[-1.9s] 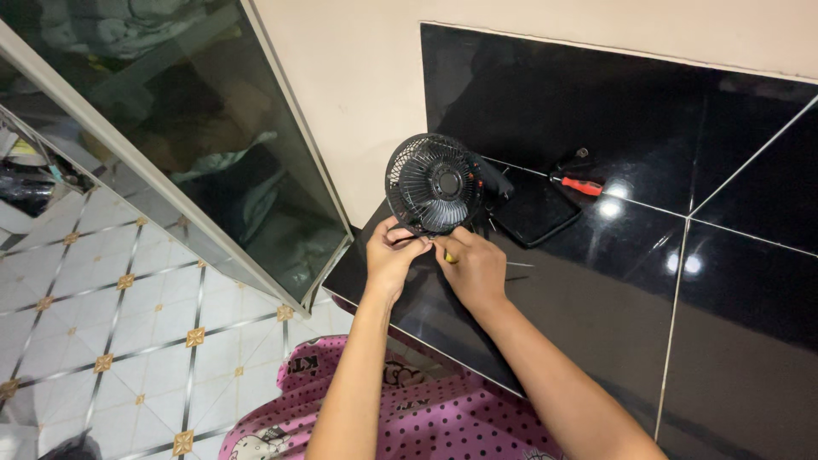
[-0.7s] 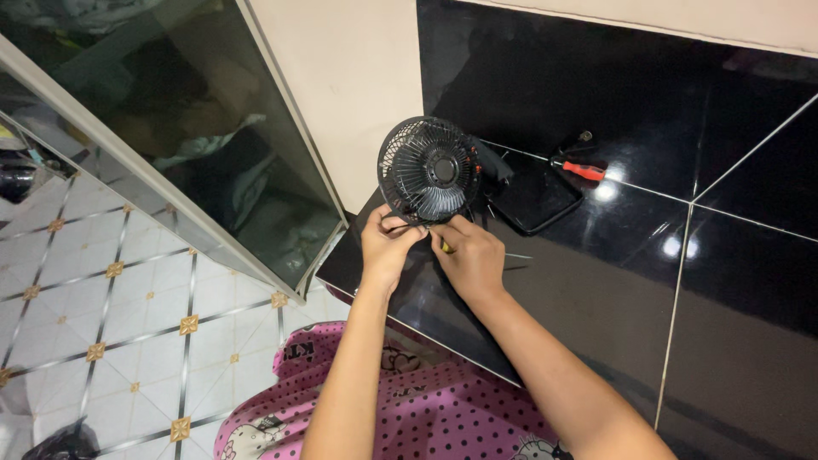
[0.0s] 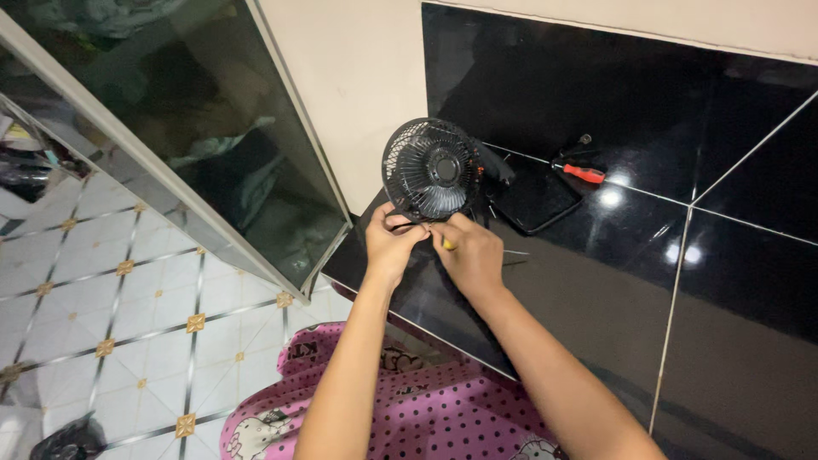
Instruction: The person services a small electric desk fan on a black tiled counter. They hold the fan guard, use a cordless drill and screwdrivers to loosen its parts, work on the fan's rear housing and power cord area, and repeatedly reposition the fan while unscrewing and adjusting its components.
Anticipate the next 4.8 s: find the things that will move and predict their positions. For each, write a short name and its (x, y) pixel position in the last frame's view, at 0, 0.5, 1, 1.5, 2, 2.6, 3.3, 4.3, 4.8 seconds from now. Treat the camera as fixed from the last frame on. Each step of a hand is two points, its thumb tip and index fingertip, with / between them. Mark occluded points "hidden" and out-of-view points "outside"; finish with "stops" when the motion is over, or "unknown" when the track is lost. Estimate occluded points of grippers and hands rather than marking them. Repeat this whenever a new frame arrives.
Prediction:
yellow-handled screwdriver: (449, 244) (452, 241) (452, 243) (451, 244) (450, 243) (468, 241) (487, 224) (479, 220) (471, 219)
right hand: (432, 233)/(432, 227) (432, 232)/(435, 227) (433, 232)/(436, 228) (434, 233)/(432, 227) (433, 232)/(437, 229) (450, 232)/(450, 223) (467, 209)/(486, 218) (457, 212)/(468, 204) (453, 221)/(466, 193)

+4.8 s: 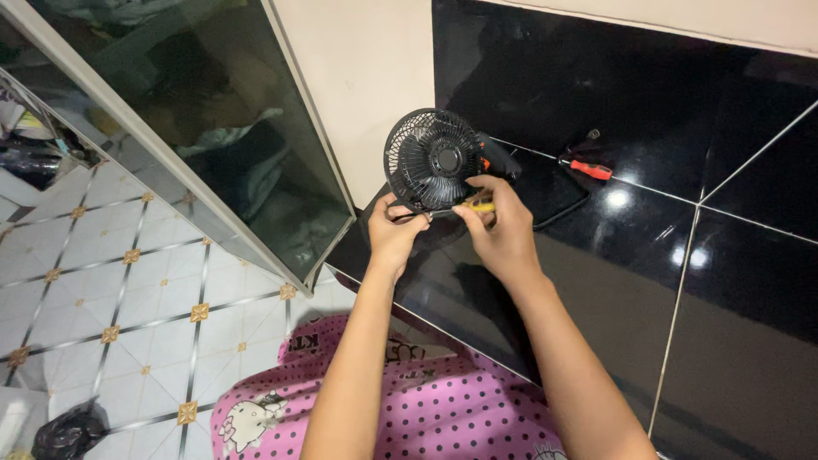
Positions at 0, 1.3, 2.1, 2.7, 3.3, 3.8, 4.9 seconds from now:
yellow-handled screwdriver: (477, 207) (459, 207) (450, 209) (459, 220) (466, 228) stops
left hand: (426, 216)/(404, 193) (429, 219)/(403, 186) (428, 216)/(402, 181) (429, 218)/(411, 186) (428, 220)/(414, 194) (430, 200)/(411, 191) (424, 200)/(415, 197)
right hand: (458, 209)/(472, 181) (448, 211)/(454, 173) (440, 220)/(447, 202) (459, 233)/(464, 224) (457, 232)/(468, 225) (451, 231)/(462, 222) (456, 238)/(470, 223)

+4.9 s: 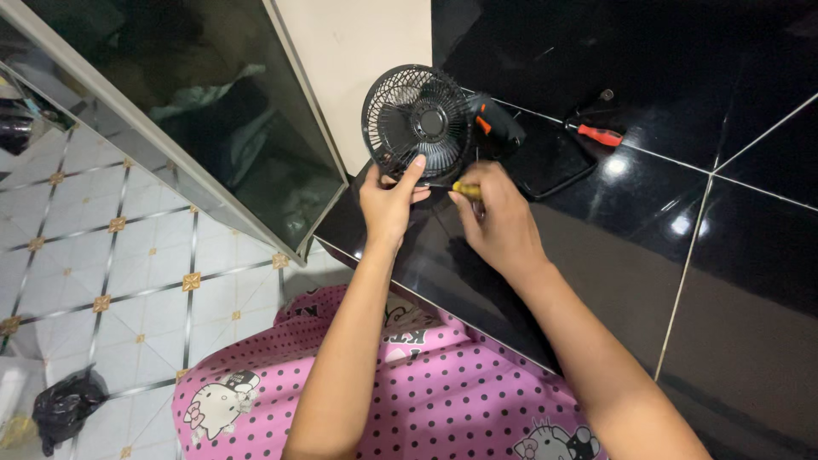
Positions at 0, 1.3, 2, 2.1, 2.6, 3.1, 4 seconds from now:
right hand: (453, 199)/(468, 183) (458, 188)/(474, 181) (450, 182)/(475, 188) (451, 194)/(473, 182) (460, 207)/(467, 198) (454, 209)/(457, 196) (449, 209)/(456, 201)

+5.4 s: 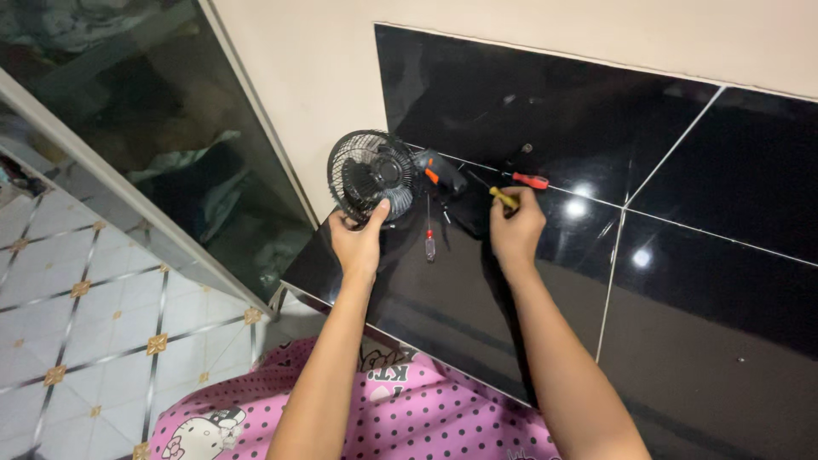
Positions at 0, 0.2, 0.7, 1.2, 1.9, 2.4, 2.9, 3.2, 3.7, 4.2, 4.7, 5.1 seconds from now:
small black desk fan: (372, 176) (377, 166) (382, 157) (371, 156) (352, 161) (344, 164) (347, 165) (350, 166) (353, 166) (351, 165) (354, 167) (347, 167)
yellow-handled screwdriver: (501, 197) (495, 197) (476, 194) (470, 202) stops
black and orange cordless drill: (440, 171) (440, 171) (440, 171) (437, 164) (467, 132) (429, 207) (422, 220) (426, 223) (417, 227) (410, 235) (412, 234) (436, 206)
left hand: (383, 202)/(356, 208) (386, 190)/(368, 197) (395, 182)/(378, 189) (385, 178)/(374, 186) (365, 184)/(358, 191) (349, 190)/(336, 197) (354, 192)/(338, 194) (357, 193)/(339, 194) (357, 194)/(340, 195) (356, 196)/(338, 192) (358, 198)/(338, 193) (350, 195)/(336, 200)
right hand: (497, 199)/(506, 194) (489, 203)/(495, 193) (479, 199)/(485, 191) (429, 184)/(453, 160) (470, 167)/(485, 122) (437, 248)/(443, 182) (436, 255)/(429, 197) (434, 255)/(429, 199) (417, 251)/(427, 202) (406, 248)/(419, 204) (408, 246)/(420, 207) (442, 223)/(450, 184)

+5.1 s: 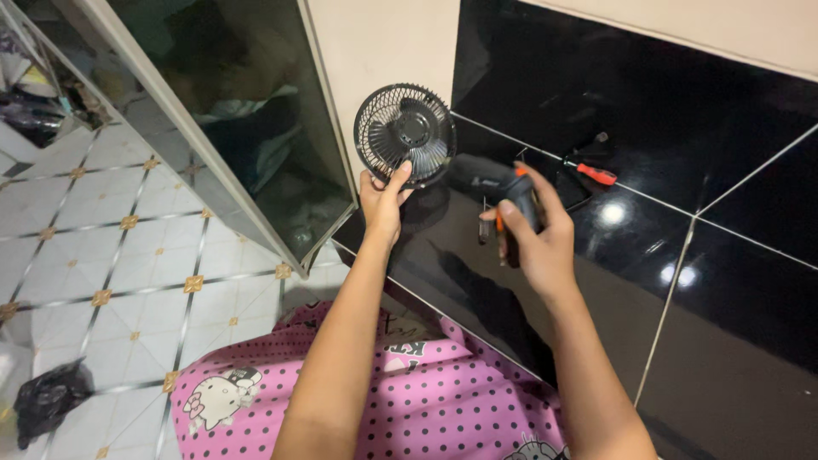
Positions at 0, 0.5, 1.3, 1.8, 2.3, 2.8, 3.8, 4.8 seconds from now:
small black desk fan: (405, 135) (437, 128) (431, 130) (433, 128) (431, 150) (437, 160) (480, 146) (542, 125)
black and orange cordless drill: (504, 187) (581, 118) (505, 136) (509, 149) (509, 149) (509, 149) hidden hidden
left hand: (405, 165)/(388, 169) (431, 165)/(418, 159) (426, 161)/(414, 157) (423, 157)/(414, 150) (401, 162)/(399, 152) (395, 170)/(400, 152) (367, 133)/(376, 142) (410, 83)/(428, 80)
right hand: (505, 205)/(518, 165) (583, 137)/(586, 125) (496, 141)/(519, 131) (540, 113)/(548, 103) (462, 179)/(482, 170) (451, 189)/(462, 172) (525, 174)/(482, 150) (574, 161)/(532, 136)

